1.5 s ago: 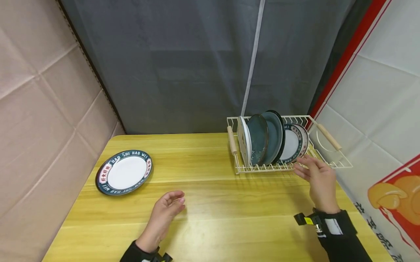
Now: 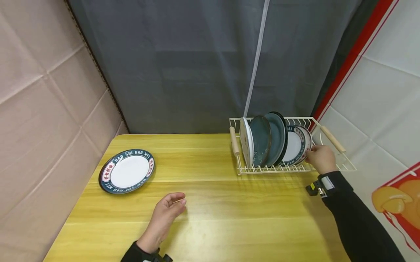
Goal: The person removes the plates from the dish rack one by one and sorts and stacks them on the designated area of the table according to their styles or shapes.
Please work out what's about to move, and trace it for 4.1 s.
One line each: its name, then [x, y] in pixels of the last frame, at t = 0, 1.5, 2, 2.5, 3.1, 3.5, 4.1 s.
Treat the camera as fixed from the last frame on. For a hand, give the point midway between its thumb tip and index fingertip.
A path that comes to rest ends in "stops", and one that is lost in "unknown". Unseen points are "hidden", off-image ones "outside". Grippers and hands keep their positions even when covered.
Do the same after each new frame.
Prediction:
white plate with orange sunburst: [306, 144] [330, 129] [328, 123] [299, 134] [246, 170] [231, 184] [226, 188]
left hand: [185, 199] [185, 199] [183, 199] [194, 187] [198, 187] [203, 190] [202, 193]
right hand: [312, 154] [358, 144] [355, 143] [327, 155] [273, 182] [257, 192] [252, 196]

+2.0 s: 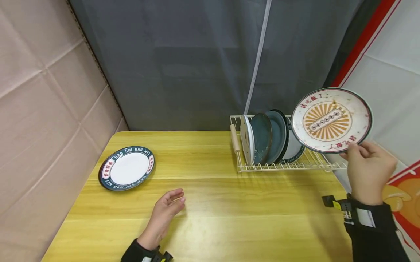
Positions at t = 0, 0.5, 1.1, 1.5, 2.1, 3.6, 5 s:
white plate with orange sunburst: [329, 121] [300, 133] [247, 167] [232, 181] [226, 185] [204, 173] [138, 156]
left hand: [184, 196] [195, 185] [198, 185] [203, 188] [202, 191] [182, 183] [122, 169]
right hand: [356, 142] [328, 153] [274, 180] [257, 190] [253, 194] [257, 190] [271, 186]

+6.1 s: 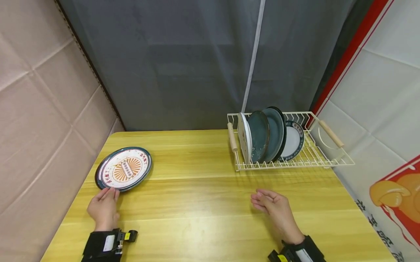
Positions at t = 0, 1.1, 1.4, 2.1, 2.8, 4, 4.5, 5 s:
white plate with teal lettered rim: [291, 140] [291, 140] [291, 140] [291, 140] [291, 140] [294, 140] [307, 132] [327, 124]
left hand: [109, 188] [164, 194] [172, 196] [173, 198] [175, 197] [175, 198] stops
right hand: [260, 194] [267, 186] [282, 174] [310, 146] [310, 142] [313, 148] [335, 144] [355, 141]

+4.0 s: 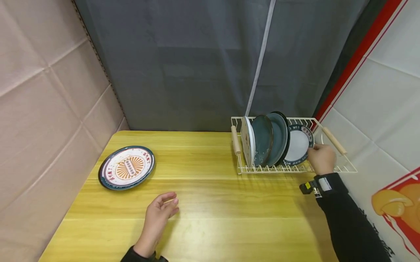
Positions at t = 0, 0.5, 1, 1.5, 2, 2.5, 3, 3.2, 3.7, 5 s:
white plate with teal lettered rim: [297, 145] [311, 137] [332, 129] [300, 141] [245, 172] [222, 191] [216, 199] [218, 199] [218, 199] [140, 166]
left hand: [177, 198] [178, 200] [179, 199] [181, 199] [187, 199] [193, 201] [196, 202] [196, 203] [195, 205] [123, 183]
right hand: [316, 153] [338, 150] [359, 148] [329, 159] [272, 183] [248, 197] [242, 203] [243, 202] [242, 202] [254, 195]

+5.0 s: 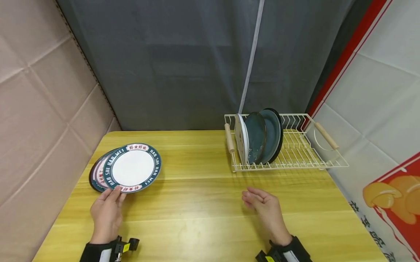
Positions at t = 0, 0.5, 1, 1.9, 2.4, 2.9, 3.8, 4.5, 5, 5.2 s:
white plate with teal lettered rim: [133, 167] [120, 170] stops
left hand: [115, 186] [101, 188] [102, 189] [100, 188] [96, 190] [123, 186] [172, 199] [179, 202] stops
right hand: [249, 193] [252, 193] [253, 193] [253, 193] [252, 194] [251, 193] [261, 187] [289, 153] [285, 145] [284, 145]

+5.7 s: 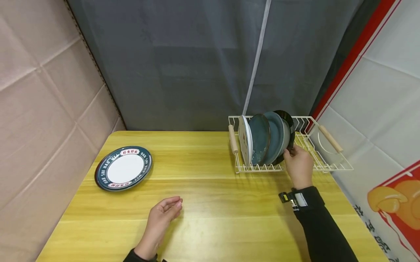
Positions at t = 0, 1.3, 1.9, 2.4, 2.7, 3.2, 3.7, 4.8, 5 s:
beige plate with dark striped rim: [285, 137] [298, 133] [335, 122] [313, 133] [272, 154] [234, 186] [225, 193] [213, 192] [205, 185]
left hand: [181, 202] [183, 201] [183, 201] [185, 201] [187, 202] [195, 202] [197, 206] [184, 203] [179, 200]
right hand: [291, 148] [326, 139] [378, 135] [359, 148] [313, 163] [268, 187] [258, 194] [250, 194] [256, 194]

